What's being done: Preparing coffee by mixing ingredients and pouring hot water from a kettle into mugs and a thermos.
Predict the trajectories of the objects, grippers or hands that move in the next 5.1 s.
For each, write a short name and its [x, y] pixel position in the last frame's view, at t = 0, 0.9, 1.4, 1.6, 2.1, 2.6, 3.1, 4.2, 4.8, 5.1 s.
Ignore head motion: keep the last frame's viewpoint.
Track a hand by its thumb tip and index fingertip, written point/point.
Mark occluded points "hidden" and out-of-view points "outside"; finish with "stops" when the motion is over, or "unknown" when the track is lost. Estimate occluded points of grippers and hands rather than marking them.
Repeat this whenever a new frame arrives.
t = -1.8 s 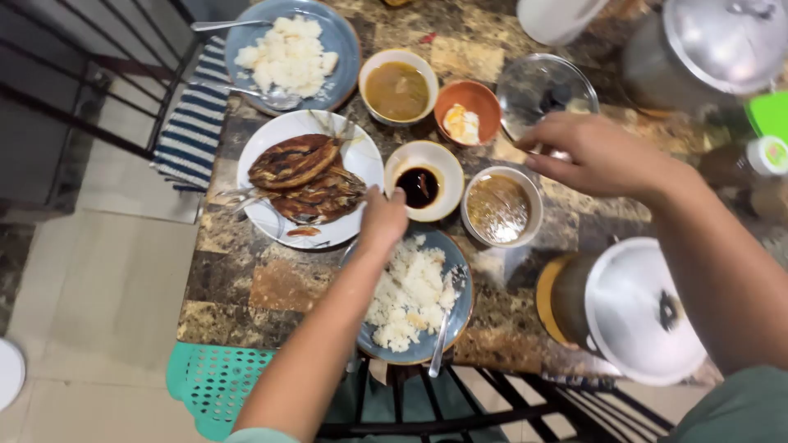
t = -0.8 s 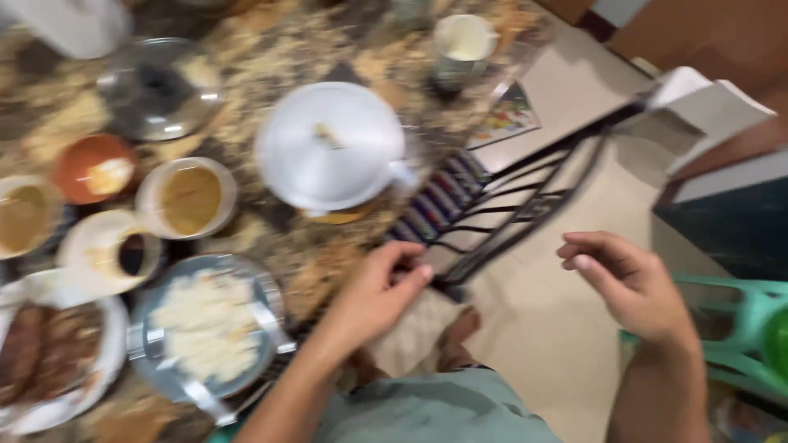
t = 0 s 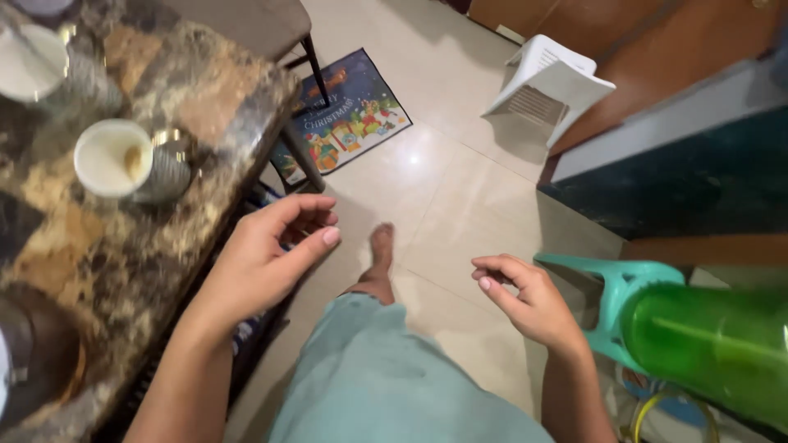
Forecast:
left hand: [333, 235]/[332, 208] outside outside outside outside outside outside outside outside outside/[427, 9]
right hand: [483, 281]/[474, 266] outside outside outside outside outside outside outside outside outside

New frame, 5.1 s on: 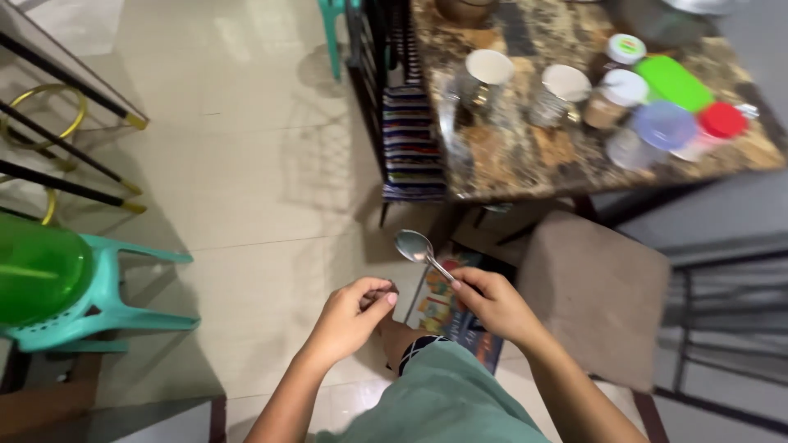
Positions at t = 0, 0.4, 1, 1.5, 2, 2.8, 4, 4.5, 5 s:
metal spoon: [431, 258] [368, 142] outside outside outside outside outside stops
left hand: [392, 296]/[389, 286] [303, 229]/[302, 223] [203, 95]/[210, 99] outside outside outside outside outside outside
right hand: [453, 285]/[445, 282] [391, 165]/[379, 148] [291, 19]/[286, 5] outside outside outside outside stops

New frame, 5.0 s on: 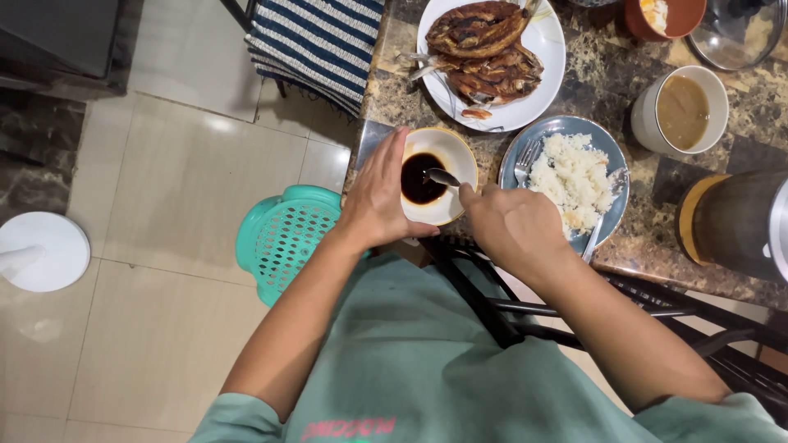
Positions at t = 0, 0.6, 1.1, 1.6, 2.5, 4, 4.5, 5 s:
metal spoon: [457, 183] [457, 176] [455, 179] [442, 174] [444, 176] [455, 170] [462, 179] [451, 190]
right hand: [480, 206]/[468, 190] [477, 196]/[465, 180] [490, 221]/[467, 187] [461, 204]/[452, 174] [466, 205]/[454, 175] [485, 187]/[469, 170] [494, 204]/[469, 182] [487, 215]/[461, 188]

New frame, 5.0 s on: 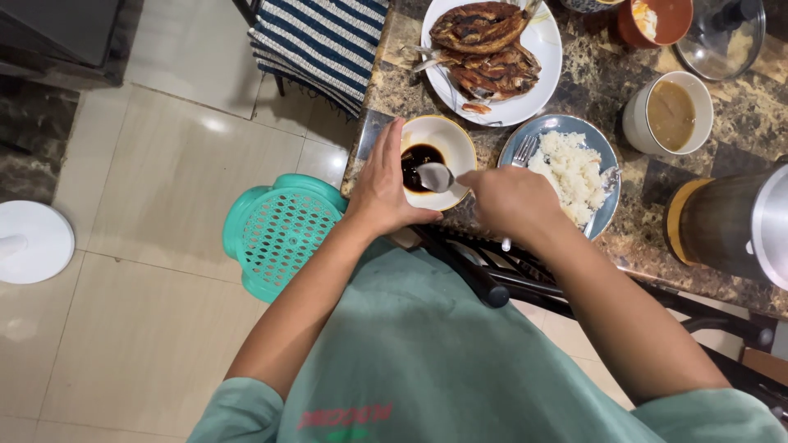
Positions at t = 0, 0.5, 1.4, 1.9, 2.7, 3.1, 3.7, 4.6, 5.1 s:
metal spoon: [452, 180] [440, 166] [461, 172] [442, 171] [448, 174] [447, 187] [453, 178] [458, 178] [465, 177]
right hand: [487, 204]/[461, 179] [468, 192]/[447, 167] [498, 207]/[470, 178] [468, 197]/[453, 165] [475, 201]/[455, 180] [474, 209]/[455, 187] [488, 211]/[462, 179] [489, 202]/[468, 184] [503, 196]/[473, 176]

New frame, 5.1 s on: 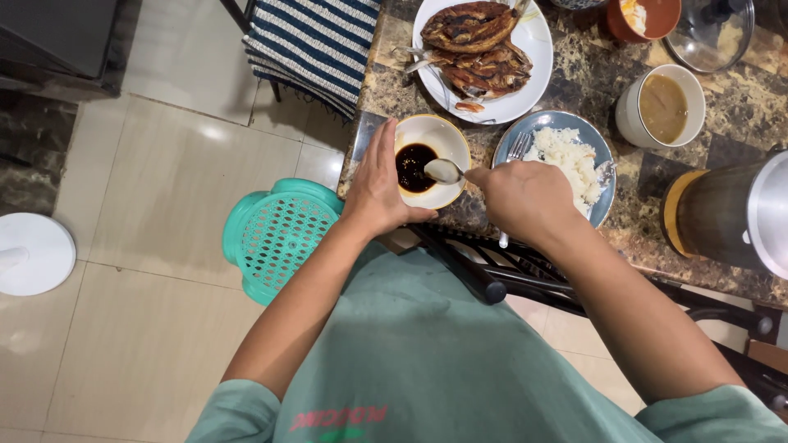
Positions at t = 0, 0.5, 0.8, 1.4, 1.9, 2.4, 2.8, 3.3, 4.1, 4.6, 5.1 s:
metal spoon: [461, 175] [455, 177] [443, 168] [438, 165] [457, 162] [454, 170] [438, 163] [441, 169] [437, 170] [453, 164] [439, 163]
right hand: [500, 192]/[469, 174] [490, 194]/[463, 177] [472, 187]/[451, 170] [473, 183]/[460, 168] [486, 188]/[472, 175] [473, 198]/[471, 188] [467, 194]/[453, 176] [469, 191]/[457, 172] [469, 198]/[451, 172] [474, 187]/[467, 172] [469, 182]/[456, 160]

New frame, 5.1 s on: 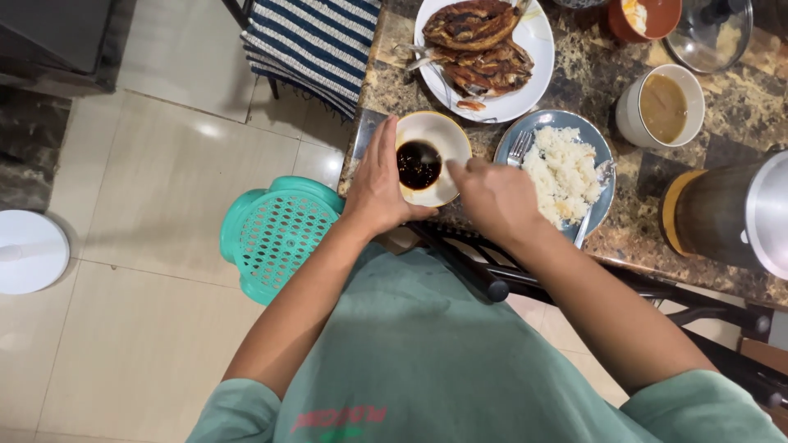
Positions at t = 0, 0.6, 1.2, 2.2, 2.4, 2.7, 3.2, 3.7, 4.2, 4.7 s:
small white bowl of dark sauce: [428, 159] [429, 159] [427, 159] [427, 160] [427, 162] [428, 164] [522, 119] [589, 66] [590, 60] [589, 58]
metal spoon: [442, 161] [453, 156] [463, 165] [489, 164] [471, 169] [476, 165] [584, 135] [676, 73] [626, 51] [601, 54]
left hand: [432, 212]/[388, 115] [432, 213]/[388, 115] [431, 211]/[388, 115] [431, 217]/[396, 107] [431, 220]/[410, 107] [432, 210]/[418, 105] [529, 167]/[535, 39] [595, 110]/outside [607, 111]/outside [572, 144]/[546, 98]
right hand: [472, 181]/[459, 159] [496, 195]/[477, 171] [507, 206]/[494, 187] [526, 190]/[520, 179] [523, 207]/[514, 190] [524, 198]/[518, 184] [622, 167]/[614, 152] [724, 97]/[712, 87] [667, 63]/[658, 55] [636, 54]/[629, 45]

